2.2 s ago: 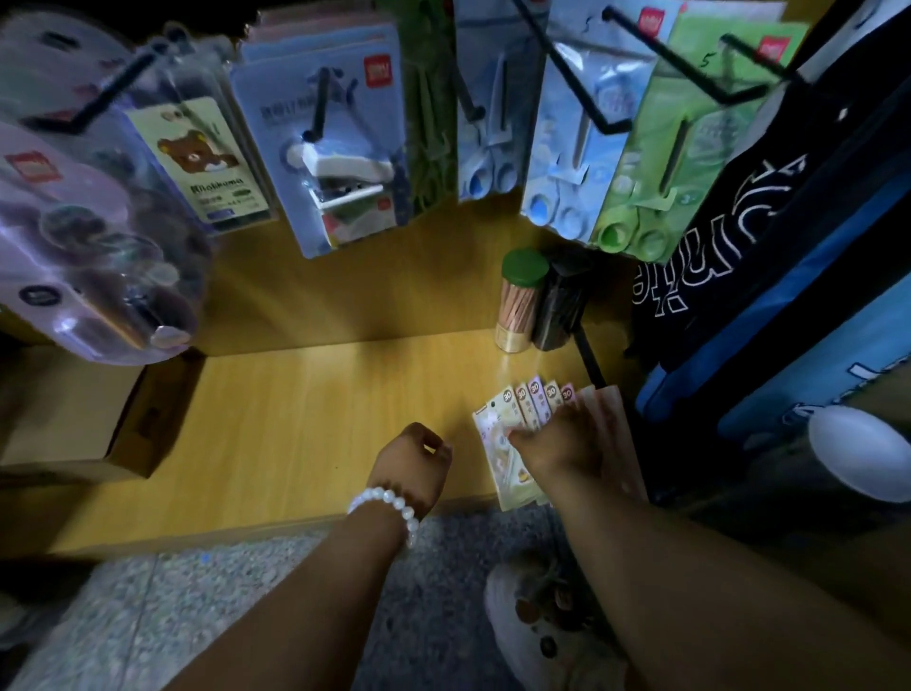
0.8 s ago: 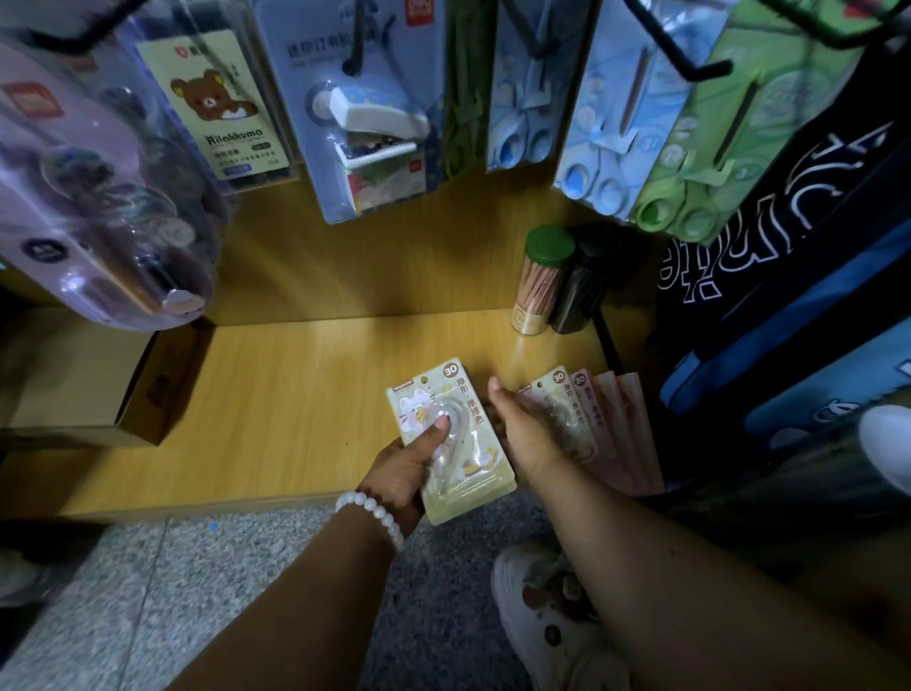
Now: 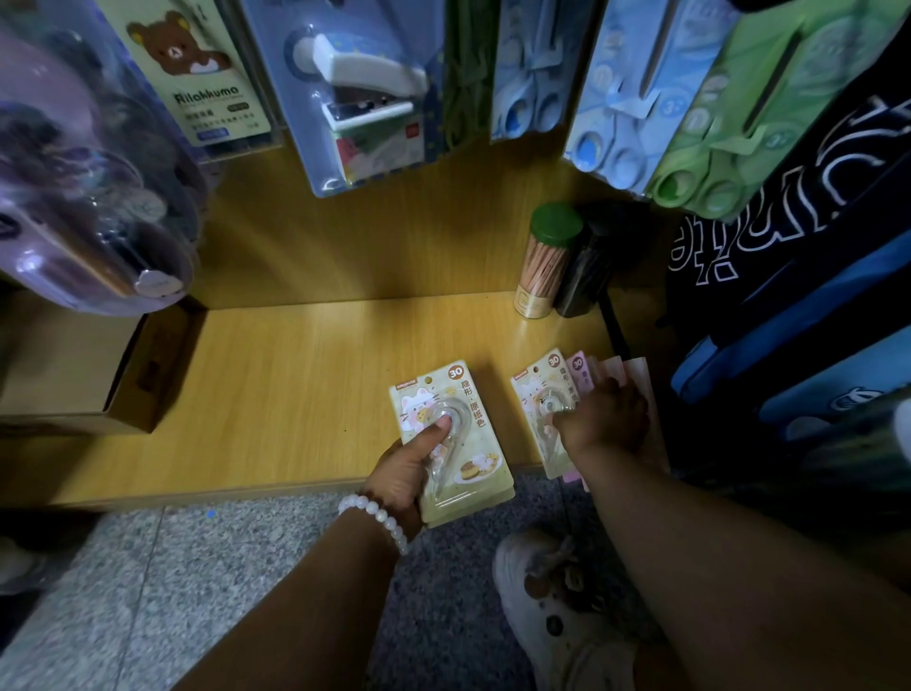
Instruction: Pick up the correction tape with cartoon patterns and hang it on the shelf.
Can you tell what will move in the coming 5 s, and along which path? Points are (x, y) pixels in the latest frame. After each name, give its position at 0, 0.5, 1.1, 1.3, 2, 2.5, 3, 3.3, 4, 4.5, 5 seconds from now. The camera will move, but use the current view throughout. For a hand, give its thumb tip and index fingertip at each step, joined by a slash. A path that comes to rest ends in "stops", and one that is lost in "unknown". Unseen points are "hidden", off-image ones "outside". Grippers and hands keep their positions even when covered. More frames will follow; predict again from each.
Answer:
yellow cartoon correction tape pack: (548, 410) (534, 395) (496, 410) (461, 556) hidden hidden hidden hidden hidden hidden hidden
pink cartoon correction tape pack: (581, 382) (565, 370) (479, 502) (457, 672) hidden hidden hidden hidden hidden hidden hidden
yellow cartoon correction tape pack: (451, 439) (424, 434) (351, 420) (323, 436) (238, 384) (146, 281) outside hidden hidden hidden hidden
left hand: (455, 423)/(465, 418) (433, 419)/(435, 422) (370, 399)/(357, 416) (357, 395)/(379, 417) (287, 373)/(369, 377) (215, 312)/(365, 333) unknown
right hand: (549, 412)/(604, 383) (525, 390)/(554, 376) (468, 352)/(463, 342) (440, 387)/(427, 381) (433, 377)/(455, 355) (543, 224)/(514, 250) (608, 69)/(536, 132) unknown

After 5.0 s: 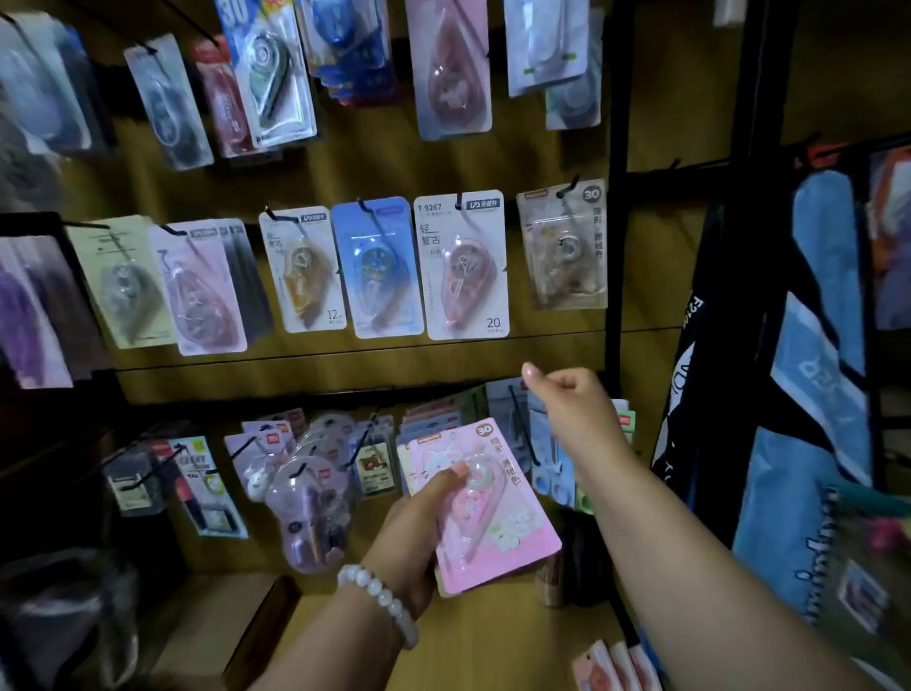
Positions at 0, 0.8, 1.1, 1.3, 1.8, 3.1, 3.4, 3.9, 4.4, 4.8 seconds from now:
pink cartoon correction tape pack: (480, 504) (507, 459) (567, 306) (584, 239) (567, 253) (556, 246) (556, 246) (556, 246) hidden hidden
yellow cartoon correction tape pack: (419, 469) (430, 506) (452, 486) (458, 487) (458, 491) (489, 484) (560, 347) (581, 235) (560, 255) (541, 264)
yellow cartoon correction tape pack: hidden (481, 569) (489, 552) (494, 552) (494, 556) (441, 530) (450, 515) (455, 507) (453, 503) (456, 513)
left hand: (475, 472)/(486, 486) (443, 470)/(462, 491) (447, 457)/(465, 473) (453, 456)/(473, 477) (453, 459)/(471, 480) (434, 486)/(451, 496) (436, 479)/(456, 489) (441, 472)/(460, 484) (439, 472)/(455, 483) (445, 480)/(460, 489)
right hand: (523, 359)/(538, 385) (510, 437)/(505, 441) (570, 293)/(566, 302) (590, 227)/(588, 237) (572, 237)/(570, 255) (505, 461)/(509, 466) (574, 343)/(579, 345) (594, 232)/(601, 229) (568, 250)/(576, 255) (519, 388)/(540, 395)

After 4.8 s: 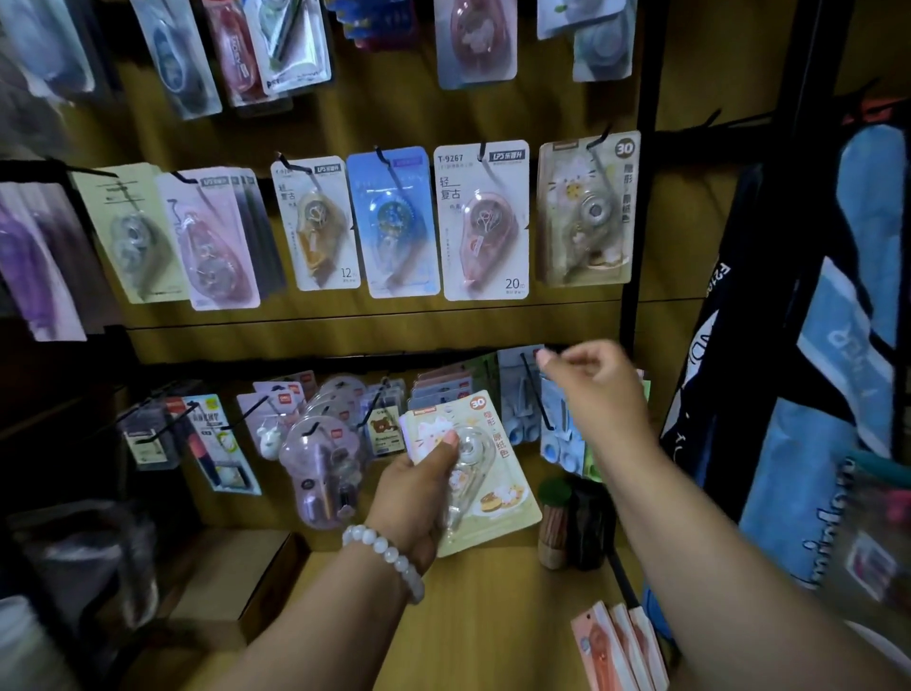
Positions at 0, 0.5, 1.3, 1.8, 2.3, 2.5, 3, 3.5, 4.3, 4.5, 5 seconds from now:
yellow cartoon correction tape pack: (470, 473) (487, 482) (627, 205) (602, 208) (595, 208) (592, 211) (592, 211) (592, 211) hidden hidden hidden
purple cartoon correction tape pack: hidden (417, 439) (471, 474) (472, 478) (472, 477) (477, 477) (484, 484) (565, 370) (604, 213) (595, 216) (585, 215)
left hand: (460, 440)/(474, 450) (456, 437)/(478, 454) (457, 446)/(478, 454) (457, 450)/(478, 458) (454, 449)/(473, 457) (460, 449)/(474, 455) (469, 458)/(488, 464) (449, 502)/(447, 513) (471, 501)/(463, 502) (470, 503)/(461, 504) (468, 507)/(464, 511)
right hand: (538, 349)/(559, 358) (491, 459)/(508, 475) (651, 177)/(647, 194) (623, 181)/(628, 202) (628, 223)/(663, 229) (571, 340)/(582, 354) (492, 472)/(486, 476) (578, 358)/(571, 366) (626, 185)/(618, 195) (610, 192)/(608, 206) (597, 232)/(608, 262)

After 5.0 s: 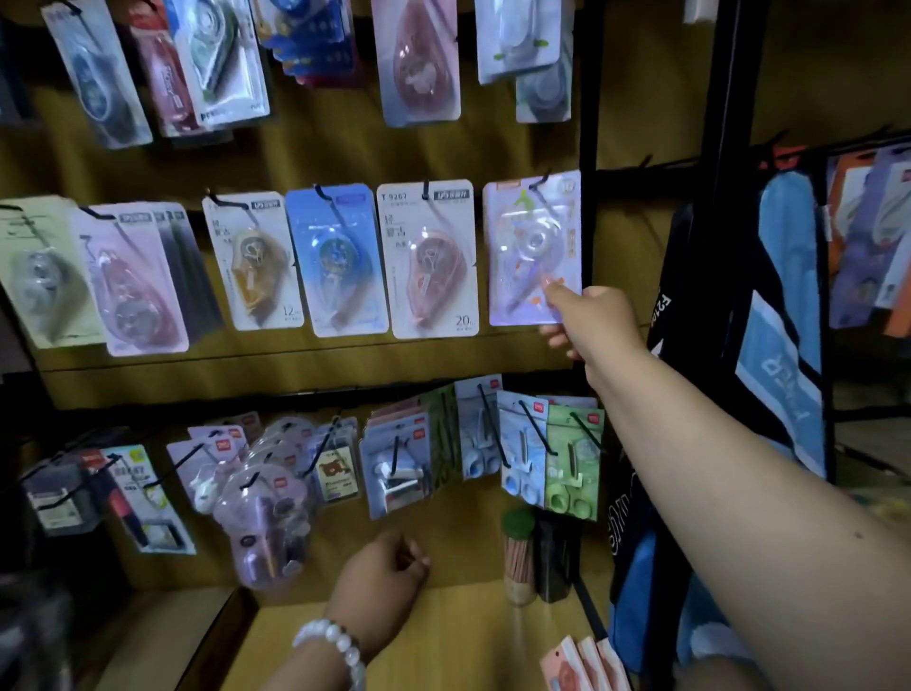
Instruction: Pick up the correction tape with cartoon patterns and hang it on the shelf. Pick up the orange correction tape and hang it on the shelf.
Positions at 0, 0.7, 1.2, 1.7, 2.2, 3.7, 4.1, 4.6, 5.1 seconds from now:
orange correction tape pack: (614, 673) (614, 673) (614, 673) (614, 673) (614, 673) outside (504, 663) (455, 632) (456, 616)
orange correction tape pack: (565, 668) (565, 668) (565, 668) (565, 668) (489, 581) (463, 629) (435, 642) (424, 665) outside
orange correction tape pack: (595, 665) (595, 665) (595, 665) (595, 665) (580, 670) hidden outside (382, 639) (375, 590)
left hand: (424, 558)/(420, 563) (453, 638)/(452, 646) (471, 678)/(468, 685) outside outside outside (426, 683)/outside (425, 651)/(420, 667) (433, 617)/(429, 618)
right hand: (544, 269)/(556, 297) (517, 568)/(531, 594) (549, 656)/(597, 670) (564, 683)/(618, 686) outside outside outside/(508, 667) (456, 669)/(461, 627) (447, 659)/(454, 619)

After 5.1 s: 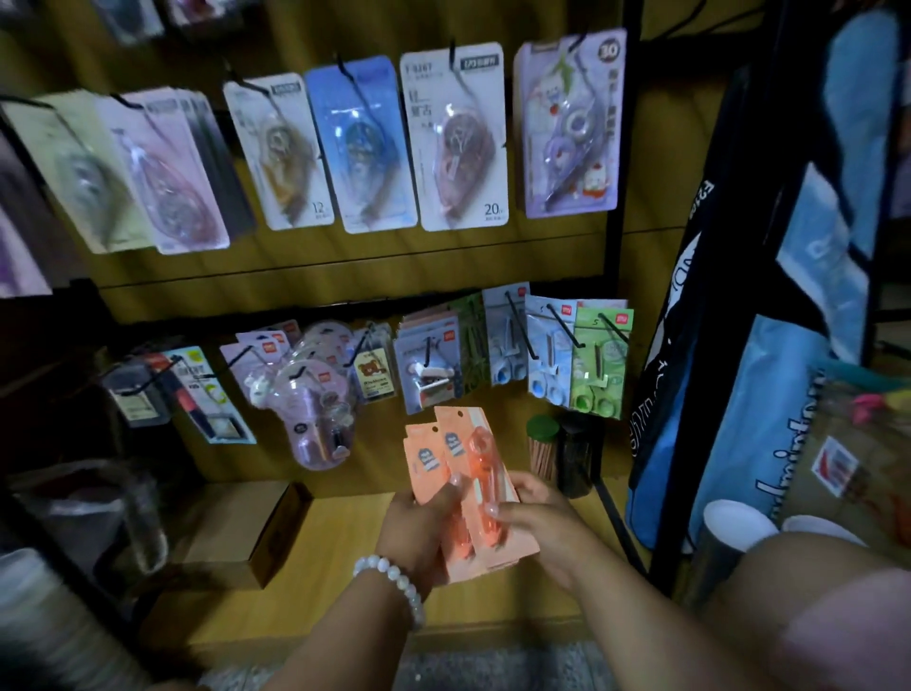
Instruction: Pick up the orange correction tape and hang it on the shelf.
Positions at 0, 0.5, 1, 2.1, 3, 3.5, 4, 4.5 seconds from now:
orange correction tape pack: (487, 484) (523, 432) (678, 153) (650, 120) hidden hidden hidden hidden
orange correction tape pack: (447, 502) (468, 450) (517, 345) (534, 351) (688, 124) (684, 106) (657, 117) (661, 116)
orange correction tape pack: (414, 463) (428, 413) (457, 318) (476, 326) (530, 368) (527, 372) (518, 379) (542, 378)
left hand: (467, 481)/(463, 486) (487, 425)/(484, 436) (508, 336)/(505, 353) (526, 346)/(521, 360) (532, 317)/(538, 360) (524, 338)/(529, 365) (518, 343)/(523, 366) (521, 352)/(540, 372)
right hand: (480, 515)/(486, 486) (518, 433)/(522, 435) (674, 173)/(674, 166) (637, 176)/(638, 224) (691, 103)/(686, 123) (693, 77)/(683, 100) (633, 171)/(641, 216) (531, 346)/(542, 373)

